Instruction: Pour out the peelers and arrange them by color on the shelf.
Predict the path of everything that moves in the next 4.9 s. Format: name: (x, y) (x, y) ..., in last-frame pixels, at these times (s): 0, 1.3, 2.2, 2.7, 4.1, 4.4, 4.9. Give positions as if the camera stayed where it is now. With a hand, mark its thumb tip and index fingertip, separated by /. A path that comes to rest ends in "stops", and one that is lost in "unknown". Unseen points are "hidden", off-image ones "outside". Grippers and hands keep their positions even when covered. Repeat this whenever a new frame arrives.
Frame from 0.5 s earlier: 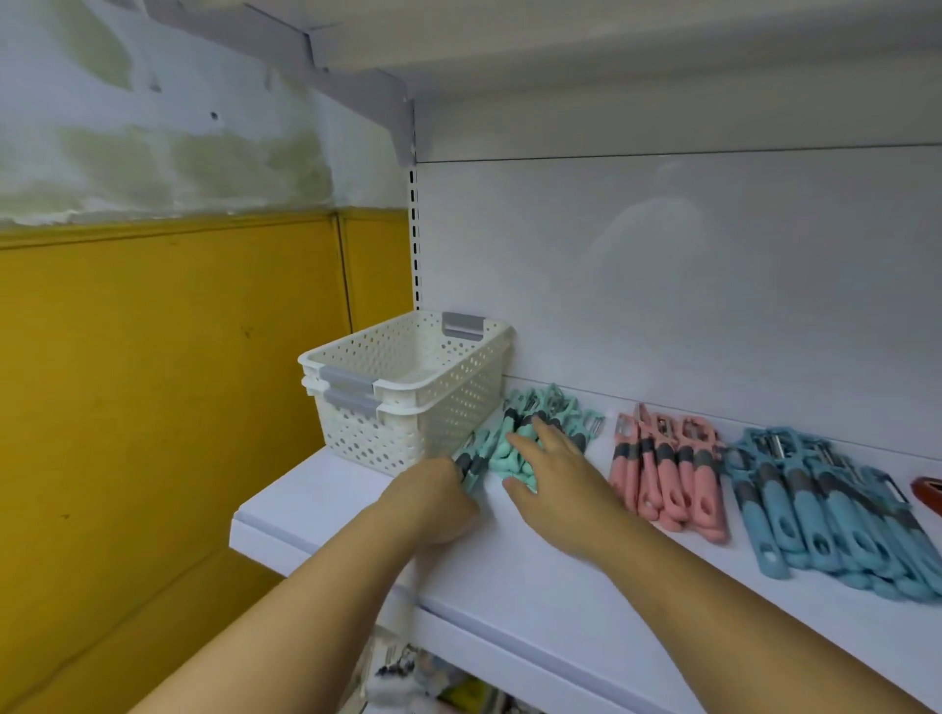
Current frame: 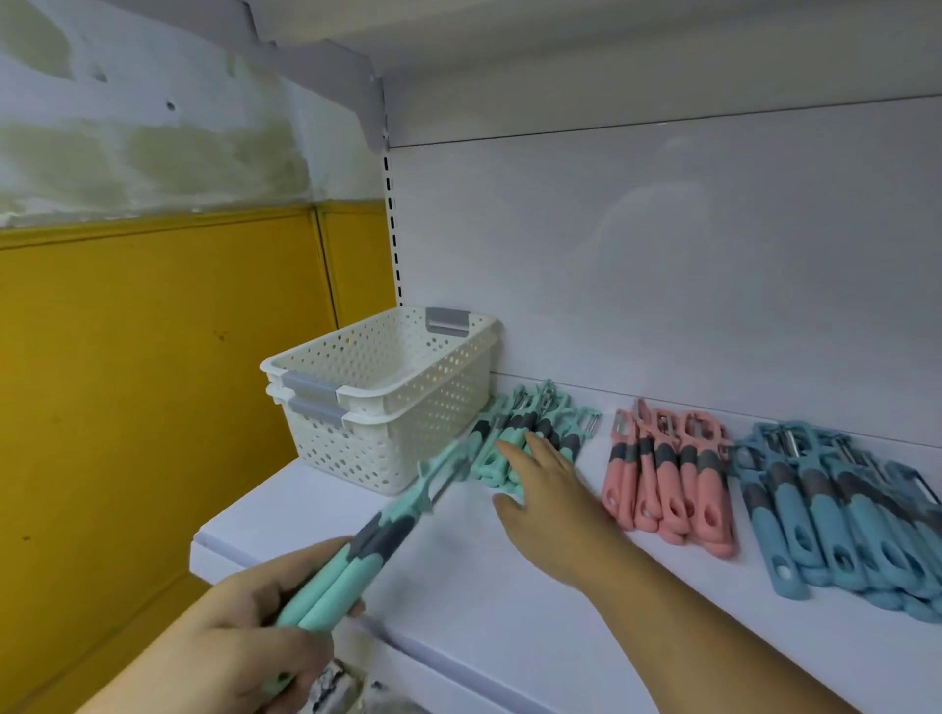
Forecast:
small bunch of mint green peelers: (371, 545) (518, 415) hidden hidden hidden hidden hidden
pile of mint green peelers: (536, 431) (539, 432) (528, 430) (522, 427) (517, 425) (523, 432) (524, 431)
left hand: (333, 666)/(392, 567) (520, 436)/(520, 397) (505, 432)/(522, 390) (501, 420)/(515, 395) (489, 393)/(513, 373) (502, 439)/(515, 422) (521, 403)/(536, 393)
right hand: (499, 480)/(500, 426) (518, 462)/(518, 426) (529, 459)/(523, 419) (530, 470)/(515, 428) (502, 434)/(497, 399) (507, 445)/(516, 411) (534, 420)/(538, 384)

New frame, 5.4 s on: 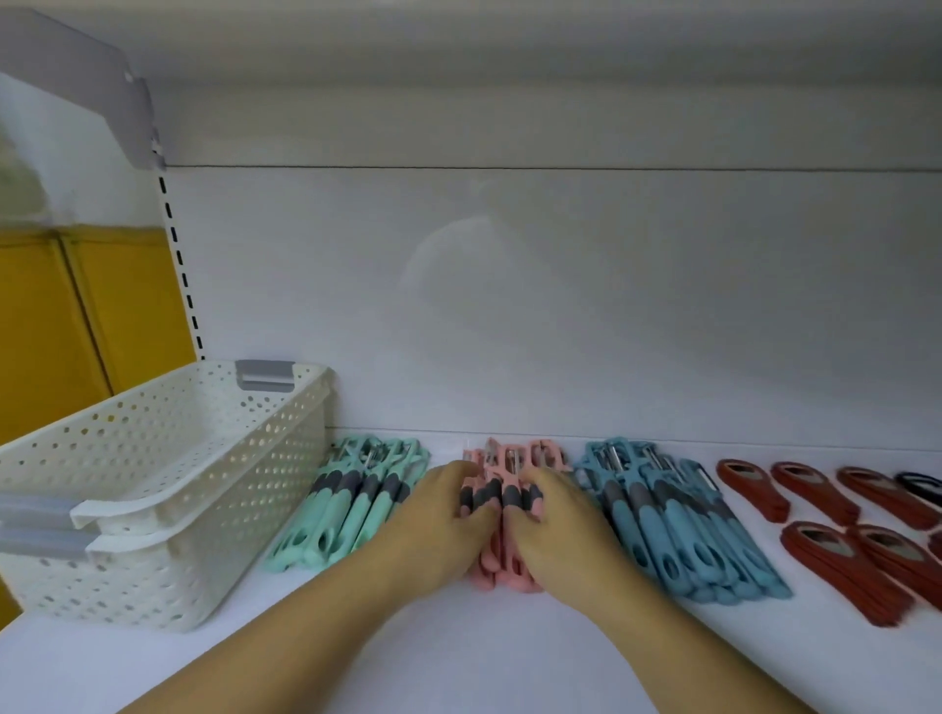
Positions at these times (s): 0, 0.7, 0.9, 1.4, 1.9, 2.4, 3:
pile of blue peelers: (674, 515) (674, 515) (674, 515) (674, 515) (674, 515) (626, 508) (623, 500)
left hand: (497, 495)/(498, 484) (507, 489)/(510, 489) (500, 490)/(508, 495) (511, 488)/(514, 499) (576, 523)/(615, 472) (653, 561)/(662, 486) (704, 581)/(683, 496)
right hand: (510, 495)/(507, 464) (503, 509)/(524, 451) (500, 513)/(511, 470) (501, 505)/(523, 458) (582, 452)/(559, 425) (677, 523)/(664, 495) (678, 519)/(674, 485)

